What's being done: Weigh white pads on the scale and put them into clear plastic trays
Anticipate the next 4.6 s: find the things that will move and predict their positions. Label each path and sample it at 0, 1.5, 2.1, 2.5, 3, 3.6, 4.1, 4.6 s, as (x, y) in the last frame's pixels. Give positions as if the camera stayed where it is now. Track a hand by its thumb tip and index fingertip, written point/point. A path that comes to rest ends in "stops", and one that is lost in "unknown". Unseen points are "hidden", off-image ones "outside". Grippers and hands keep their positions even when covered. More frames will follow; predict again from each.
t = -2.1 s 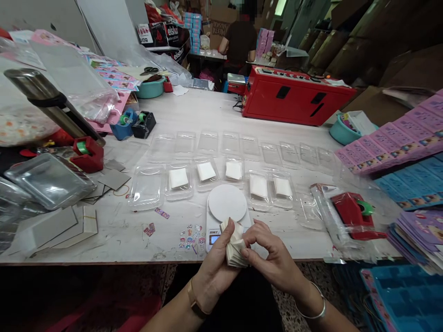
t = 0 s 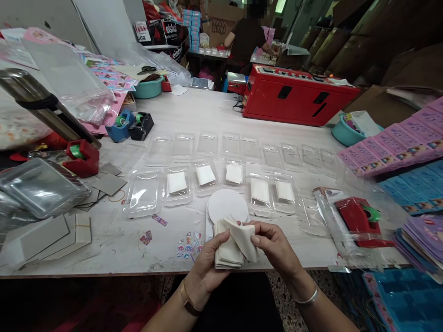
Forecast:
thick stack of white pads: (227, 251) (191, 223) (133, 278) (149, 274) (189, 253) (210, 227) stops
small batch of white pads: (244, 240) (226, 209) stops
left hand: (232, 230)/(238, 226) (187, 225)/(209, 201) (127, 294)/(155, 230) (144, 284)/(166, 227) (184, 256)/(209, 225) (207, 226)/(224, 205) (209, 224)/(223, 205) (210, 225)/(223, 205)
right hand: (250, 237)/(249, 242) (264, 215)/(262, 215) (316, 250)/(312, 250) (293, 239)/(290, 239) (237, 203)/(234, 201) (226, 195)/(226, 199) stops

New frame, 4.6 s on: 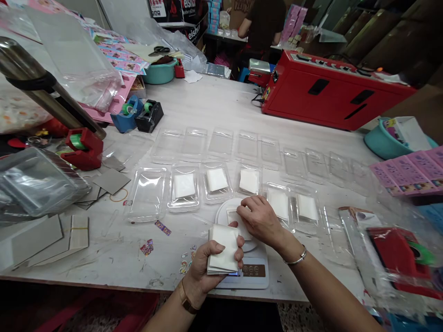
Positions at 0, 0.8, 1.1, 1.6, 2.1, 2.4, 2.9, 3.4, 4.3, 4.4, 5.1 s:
thick stack of white pads: (224, 249) (184, 249) (180, 255) (182, 252) (236, 293) (238, 298) (232, 257) (231, 255) (113, 225) (120, 220) (193, 267)
small batch of white pads: (237, 220) (237, 220) (237, 220) (237, 220) (237, 220) (237, 220) (237, 221) (237, 218) (145, 189) stops
single thin white pad: hidden (248, 231) (253, 234) (255, 235) (243, 290) (242, 296) hidden hidden hidden hidden hidden
left hand: (222, 250)/(236, 221) (181, 251)/(202, 215) (177, 257)/(196, 216) (179, 253)/(199, 217) (224, 265)/(255, 267) (238, 302)/(257, 296) (230, 266)/(245, 227) (235, 264)/(245, 226) (107, 228)/(126, 196) (114, 221)/(129, 194) (195, 281)/(212, 234)
right hand: (242, 210)/(241, 215) (260, 218)/(261, 226) (264, 220)/(267, 227) (264, 221)/(267, 228) (245, 261)/(251, 266) (246, 269)/(249, 273) (237, 213)/(239, 207) (241, 218)/(237, 213) (148, 186)/(144, 186) (150, 187)/(146, 186) (202, 261)/(193, 232)

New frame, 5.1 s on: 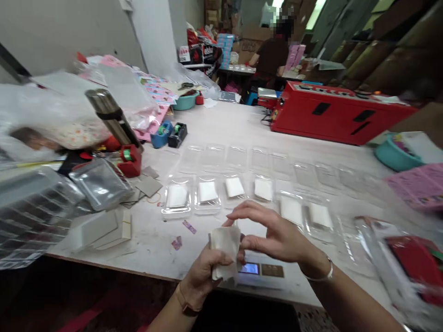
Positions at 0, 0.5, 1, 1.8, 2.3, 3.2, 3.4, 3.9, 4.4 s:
thick stack of white pads: (226, 252) (284, 301) (291, 317) (276, 285) (252, 266) (238, 276) (238, 274) (255, 249) (198, 262)
small batch of white pads: hidden hidden hidden hidden (271, 242) (272, 236) (263, 231) (264, 226) (261, 227)
left hand: (229, 261)/(239, 228) (293, 324)/(272, 254) outside/(278, 257) (284, 286)/(290, 269) (248, 247)/(268, 253) (240, 263)/(253, 257) (238, 270)/(257, 250) (257, 240)/(266, 225) (186, 263)/(208, 222)
right hand: (238, 238)/(229, 218) (304, 291)/(292, 281) (320, 315)/(307, 309) (290, 268)/(284, 274) (268, 227)/(272, 228) (268, 223)/(271, 223) (267, 217)/(268, 219) (265, 214)/(262, 212) (322, 249)/(317, 249)

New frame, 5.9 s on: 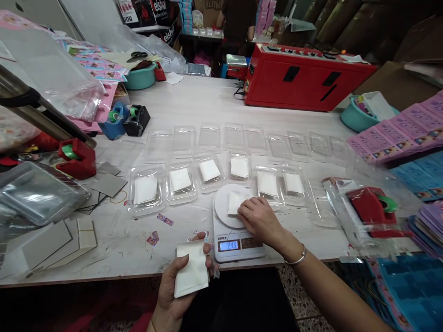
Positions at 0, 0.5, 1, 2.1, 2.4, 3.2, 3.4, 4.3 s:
thick stack of white pads: (191, 268) (193, 267) (211, 250) (224, 271) (230, 287) (239, 322) (229, 316) (229, 238)
left hand: (189, 258)/(201, 239) (191, 256)/(201, 240) (212, 234)/(222, 225) (210, 262)/(229, 228) (222, 261)/(235, 244) (240, 325)/(254, 287) (227, 319)/(243, 278) (230, 234)/(238, 207)
right hand: (240, 212)/(242, 217) (240, 211)/(242, 217) (244, 207)/(243, 211) (239, 291)/(230, 289) (243, 325)/(235, 275) (281, 272)/(270, 251) (280, 243)/(273, 235) (236, 197)/(242, 198)

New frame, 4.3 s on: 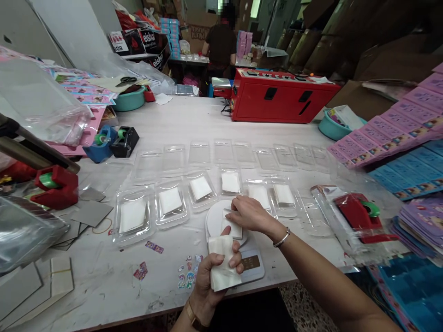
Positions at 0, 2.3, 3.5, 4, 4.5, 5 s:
thick stack of white pads: (224, 263) (259, 268) hidden hidden hidden (242, 281)
small batch of white pads: (233, 225) (318, 210) (315, 210) stops
left hand: (224, 258)/(231, 226) (263, 281)/(275, 246) unknown
right hand: (229, 214)/(235, 215) (324, 201)/(318, 197) (311, 208)/(307, 192) (314, 207)/(313, 196) (311, 211)/(316, 203) (324, 200)/(319, 203)

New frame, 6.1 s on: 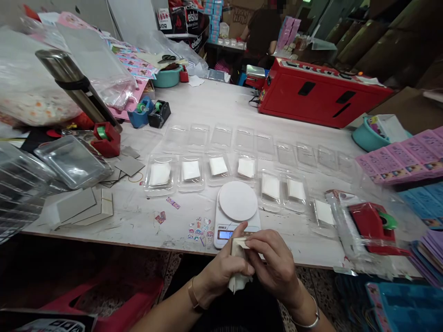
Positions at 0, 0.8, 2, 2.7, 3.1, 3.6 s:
thick stack of white pads: (239, 263) (237, 249) (228, 229) (229, 222) (230, 220) (178, 236)
small batch of white pads: hidden hidden (239, 219) (240, 203) stops
left hand: (249, 273)/(246, 224) (242, 234)/(248, 216) (226, 205)/(238, 209) (229, 204)/(238, 200) (232, 201)/(238, 200) (175, 222)/(186, 207)
right hand: (252, 248)/(245, 249) (246, 235)/(241, 237) (244, 206)/(245, 210) (243, 191)/(241, 194) (246, 184)/(243, 181) (295, 225)/(291, 228)

